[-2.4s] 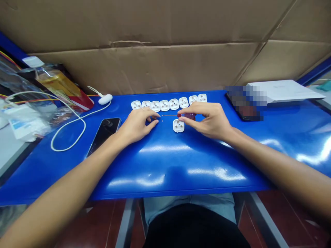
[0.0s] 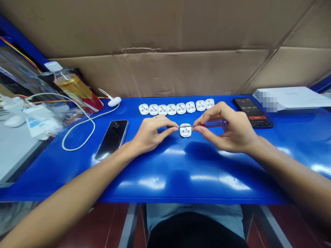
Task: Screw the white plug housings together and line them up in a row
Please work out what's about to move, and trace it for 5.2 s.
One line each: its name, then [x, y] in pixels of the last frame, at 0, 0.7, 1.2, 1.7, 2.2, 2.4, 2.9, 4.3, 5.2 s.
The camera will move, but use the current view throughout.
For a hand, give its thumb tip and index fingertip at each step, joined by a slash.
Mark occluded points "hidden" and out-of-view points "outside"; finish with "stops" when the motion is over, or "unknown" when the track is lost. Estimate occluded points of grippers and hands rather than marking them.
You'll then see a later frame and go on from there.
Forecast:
small screwdriver with red and blue handle: [200, 125] [209, 120] [205, 125] [202, 128] [202, 128] [201, 127] [203, 122] [208, 119] [210, 122]
tiny metal screw: [179, 127] [187, 124] [184, 129] [183, 132] [182, 132] [182, 132] [182, 132] [193, 129] [182, 130]
left hand: [178, 129]/[179, 129] [181, 137]/[185, 123] [185, 140]/[187, 128] [183, 140]/[186, 129] [185, 141]/[185, 130] [184, 141]/[184, 130] [184, 141]/[183, 129] [179, 132]/[181, 122] [184, 134]/[188, 129]
right hand: [195, 130]/[201, 124] [207, 119]/[214, 117] [201, 125]/[206, 124] [199, 129]/[204, 127] [199, 130]/[203, 128] [199, 130]/[203, 127] [200, 116]/[202, 116] [204, 115]/[203, 113] [208, 117]/[209, 117]

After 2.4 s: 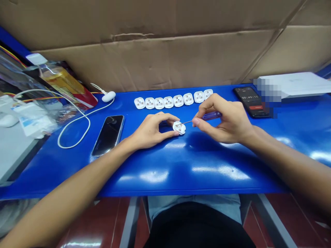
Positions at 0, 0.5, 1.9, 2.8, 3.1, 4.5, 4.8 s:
small screwdriver with red and blue handle: [198, 119] [199, 114] [206, 110] [207, 113] [206, 113] [196, 117] [196, 117]
tiny metal screw: [178, 125] [178, 125] [190, 122] [179, 122] stops
left hand: [181, 134]/[181, 123] [181, 134]/[180, 122] [176, 125]/[177, 115] [180, 127]/[184, 121] [181, 125]/[179, 125] [180, 130]/[178, 119] [180, 131]/[178, 120]
right hand: [195, 122]/[200, 119] [197, 107]/[199, 107] [201, 106]/[200, 104] [205, 107]/[206, 107] [204, 108]/[206, 108] [196, 119]/[193, 116] [196, 119]/[194, 116]

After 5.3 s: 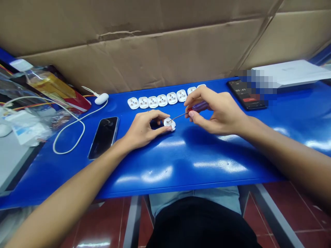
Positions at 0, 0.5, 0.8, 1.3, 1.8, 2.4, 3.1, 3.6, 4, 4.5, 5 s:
small screwdriver with red and blue handle: [189, 112] [189, 112] [193, 111] [201, 118] [197, 113] [197, 114] [196, 117] [194, 113] [191, 113] stops
tiny metal screw: [177, 125] [183, 129] [187, 132] [186, 136] [173, 124] [172, 123] [172, 125] [169, 121] stops
left hand: [173, 129]/[171, 119] [174, 130]/[171, 120] [173, 128]/[171, 119] [171, 128]/[173, 113] [175, 132]/[177, 122] [174, 126]/[174, 124] [176, 127]/[174, 126] [174, 126]/[174, 119] [172, 130]/[171, 116] [172, 129]/[172, 116] [174, 129]/[173, 120]
right hand: [191, 115]/[186, 108] [187, 110]/[190, 110] [196, 108]/[193, 108] [203, 114]/[196, 111] [200, 110]/[196, 109] [200, 112]/[194, 109] [200, 115]/[194, 114] [190, 112]/[188, 106] [189, 112]/[184, 106] stops

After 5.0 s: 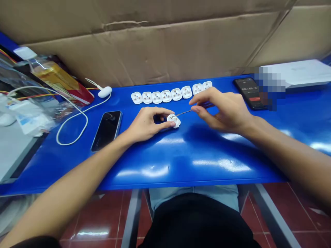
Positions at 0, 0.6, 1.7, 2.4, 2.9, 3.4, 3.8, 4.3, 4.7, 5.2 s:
right hand: [194, 110]/[190, 104] [196, 112]/[192, 109] [195, 114]/[190, 111] [197, 111]/[191, 105] [195, 114]/[191, 105] [193, 116]/[190, 104] [195, 111]/[191, 106] [194, 115]/[190, 108] [195, 111]/[191, 106] [194, 114]/[189, 105]

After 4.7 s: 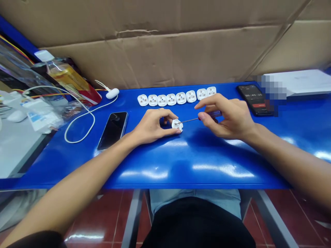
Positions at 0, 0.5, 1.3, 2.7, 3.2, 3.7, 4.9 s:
white plug housing: [177, 125] [178, 126] [175, 125] [166, 120] stops
small screwdriver with red and blue handle: [200, 118] [201, 115] [198, 115] [184, 111] [189, 110] [189, 111] [191, 118]
left hand: [182, 132]/[178, 121] [182, 133]/[178, 122] [181, 133]/[176, 122] [162, 102]/[160, 106] [168, 111]/[168, 102] [168, 111]/[164, 109] [170, 127]/[171, 114]
right hand: [201, 115]/[197, 110] [200, 117]/[196, 108] [196, 119]/[197, 117] [186, 115]/[181, 113] [191, 116]/[185, 110] [192, 118]/[185, 113] [190, 122]/[190, 120]

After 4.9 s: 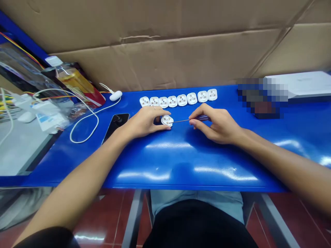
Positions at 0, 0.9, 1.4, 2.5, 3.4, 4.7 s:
white plug housing: [167, 121] [168, 121] [169, 122] [170, 122] [171, 123] [173, 126]
left hand: [171, 128]/[172, 116] [172, 129]/[173, 118] [174, 129]/[175, 116] [176, 130]/[176, 116] [177, 132]/[178, 118] [180, 135]/[181, 121]
right hand: [191, 123]/[191, 122] [190, 125]/[189, 122] [191, 124]/[190, 122] [192, 123]/[190, 119] [196, 119]/[194, 117] [195, 120]/[195, 115]

